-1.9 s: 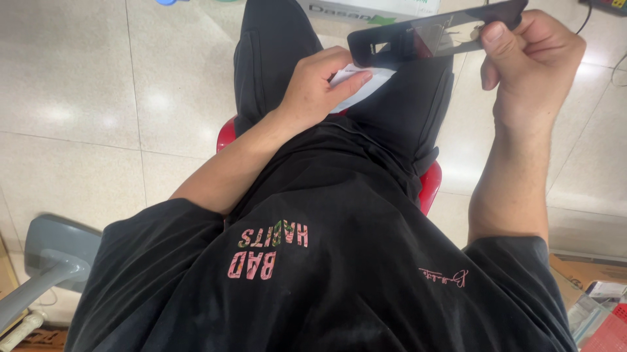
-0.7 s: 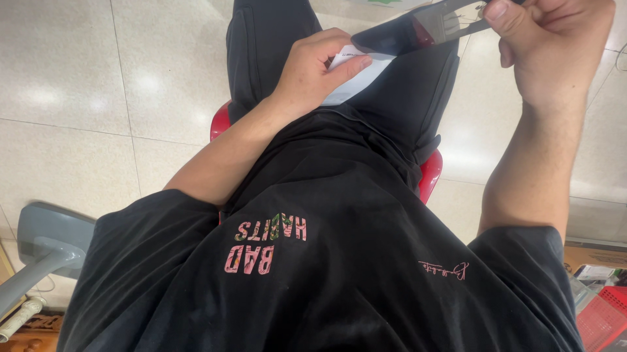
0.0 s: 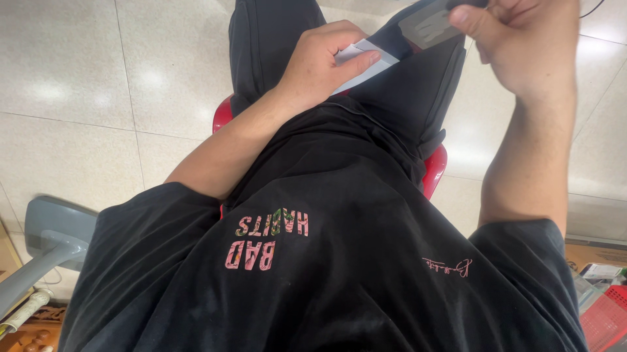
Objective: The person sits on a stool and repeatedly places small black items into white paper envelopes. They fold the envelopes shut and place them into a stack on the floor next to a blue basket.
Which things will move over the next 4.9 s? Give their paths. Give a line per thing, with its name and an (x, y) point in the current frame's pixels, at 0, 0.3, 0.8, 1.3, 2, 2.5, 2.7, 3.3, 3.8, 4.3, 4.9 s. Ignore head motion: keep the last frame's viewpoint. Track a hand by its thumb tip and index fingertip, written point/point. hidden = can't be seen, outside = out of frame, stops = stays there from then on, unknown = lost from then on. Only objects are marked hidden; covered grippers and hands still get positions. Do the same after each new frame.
black glass screen protector: (419, 27) (398, 34) (389, 25) hidden hidden hidden hidden hidden hidden hidden hidden
white paper envelope: (361, 70) (364, 69) (365, 62) (363, 64) (354, 57) (379, 43) (385, 27) outside outside stops
left hand: (377, 59)/(369, 62) (382, 57)/(376, 60) (385, 45)/(385, 47) (386, 40)/(390, 40) (367, 9)/(359, 21) (366, 21)/outside (378, 41)/(364, 47) outside outside outside outside
right hand: (455, 13)/(487, 51) (417, 34)/(419, 36) (412, 36)/outside (384, 66)/(391, 37) (371, 70)/(372, 80) (402, 55)/(397, 65) (407, 42)/(400, 53) (392, 58)/(408, 43) (389, 64)/(398, 56) (393, 53)/(401, 45) (397, 47)/(404, 42)

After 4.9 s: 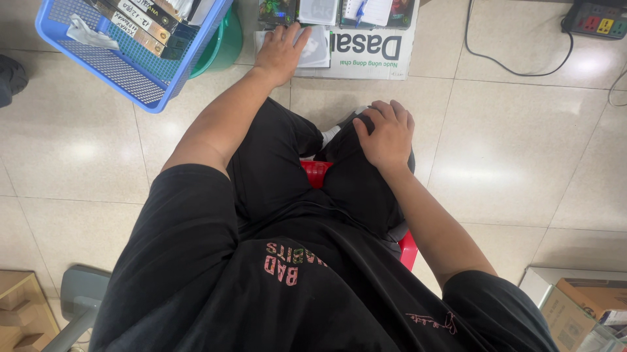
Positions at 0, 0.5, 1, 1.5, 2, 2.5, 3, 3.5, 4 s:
white paper envelope: (308, 47) (308, 47) (308, 47) (310, 48) (307, 47) (315, 51) (355, 151) (340, 168) (341, 172)
left hand: (285, 64)/(313, 29) (293, 76)/(314, 35) (301, 69)/(314, 27) (304, 74)/(314, 27) (300, 70)/(309, 27) (311, 77)/(324, 34) (352, 165)/(349, 127) (338, 167)/(336, 140) (337, 172)/(340, 147)
right hand: (360, 125)/(366, 119) (361, 125)/(367, 120) (362, 125)/(368, 120) (362, 125)/(369, 119) (363, 124)/(370, 118) (363, 118)/(373, 113) (396, 142)/(392, 139) (379, 157)/(374, 158) (372, 155)/(374, 155)

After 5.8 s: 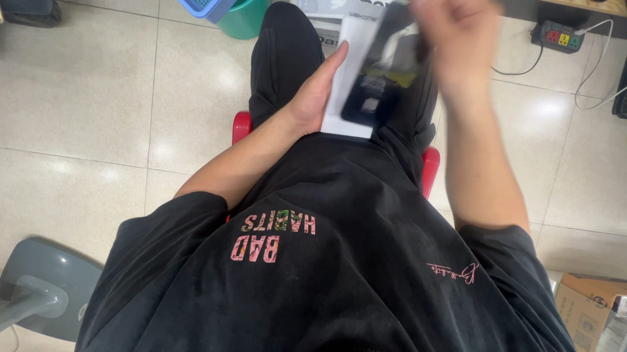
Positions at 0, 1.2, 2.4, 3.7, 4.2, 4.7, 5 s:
white paper envelope: (345, 78) (323, 105) hidden (342, 42) hidden hidden hidden
black glass screen protector: (387, 65) (345, 55) (349, 66) (344, 65) (341, 52) (348, 56) (332, 37)
left hand: (349, 48)/(393, 74) (316, 25)/(366, 46) (331, 25)/(378, 66) (327, 19)/(369, 66) (319, 14)/(365, 47) (321, 19)/(363, 47) (301, 5)/(355, 27)
right hand: (401, 10)/(395, 33) (338, 153)/(323, 99) (375, 97)/(385, 24) (356, 121)/(347, 48) (361, 132)/(347, 65) (331, 150)/(325, 78) (344, 159)/(323, 124)

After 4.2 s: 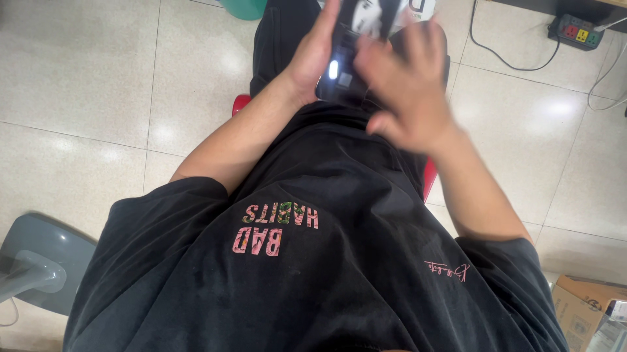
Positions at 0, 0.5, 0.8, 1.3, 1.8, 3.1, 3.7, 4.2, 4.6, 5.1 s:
white paper envelope: hidden hidden hidden (332, 48) (346, 37) outside hidden hidden hidden hidden
black glass screen protector: (357, 43) (363, 48) (347, 26) (353, 31) (423, 20) (369, 60) (342, 22) (352, 43) (341, 27) (350, 52)
left hand: (336, 1)/(382, 39) (338, 7)/(379, 38) outside/(371, 17) outside/(377, 1) (317, 5)/(363, 5) (362, 18)/(400, 53) outside outside/(381, 20) outside/(363, 8) outside/(377, 27)
right hand: (373, 130)/(362, 58) (341, 147)/(338, 70) (353, 158)/(332, 119) (335, 98)/(348, 64) (465, 47)/(461, 71) (399, 83)/(426, 12) (354, 152)/(334, 104) (390, 75)/outside (349, 121)/(335, 62) (346, 82)/outside

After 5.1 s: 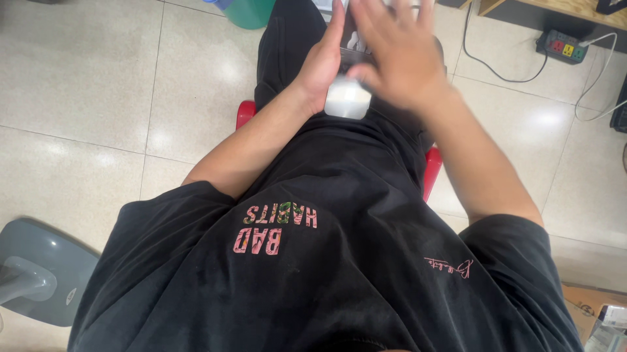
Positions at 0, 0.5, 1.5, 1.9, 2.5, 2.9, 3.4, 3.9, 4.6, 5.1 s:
white paper envelope: hidden hidden (377, 70) (370, 66) (374, 86) (376, 90) (379, 91) (386, 88) stops
black glass screen protector: (353, 59) (351, 49) (390, 25) (513, 26) (496, 34) (514, 10) (530, 8) (512, 18) (496, 25) (495, 31)
left hand: (339, 6)/(378, 37) (338, 2)/(375, 23) (373, 92)/(396, 58) (364, 76)/(367, 76) (380, 77)/(385, 67) (384, 85)/(384, 78) (394, 74)/(401, 57) (402, 68)/(410, 60) stops
right hand: (349, 86)/(358, 6) (356, 100)/(359, 22) (442, 27)/(409, 33) (553, 19)/(554, 7) (564, 10)/(561, 29) outside outside outside (568, 5)/outside (570, 8)/(576, 0)

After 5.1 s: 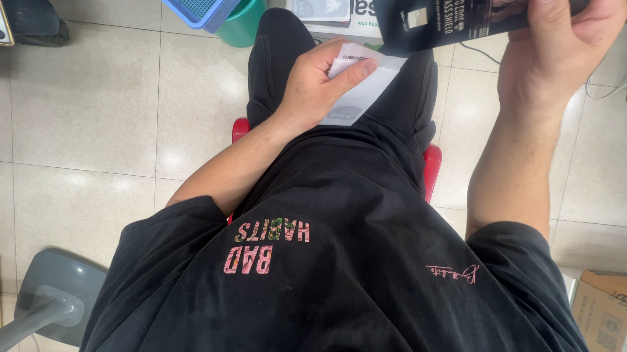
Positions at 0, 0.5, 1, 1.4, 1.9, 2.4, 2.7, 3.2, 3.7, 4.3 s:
white paper envelope: (359, 90) (358, 92) (358, 93) (357, 100) (358, 103) (358, 95) (355, 92) (352, 94) (362, 92) (355, 97)
black glass screen protector: (468, 18) (467, 21) (454, 23) (437, 37) (428, 41) (402, 32) hidden hidden hidden hidden
left hand: (373, 70)/(379, 59) (372, 74)/(373, 69) (373, 74)/(375, 68) (376, 81)/(370, 86) (379, 85)/(378, 87) (373, 73)/(371, 80) (370, 66)/(372, 67) (369, 70)/(376, 66) (365, 106)/(382, 93) (369, 99)/(388, 96)
right hand: outside outside outside (470, 22)/(459, 23) (463, 20)/(454, 25) (436, 56)/(425, 21) (387, 83)/(376, 48) (384, 63)/(384, 61) (399, 55)/(401, 57) (388, 64)/(389, 49)

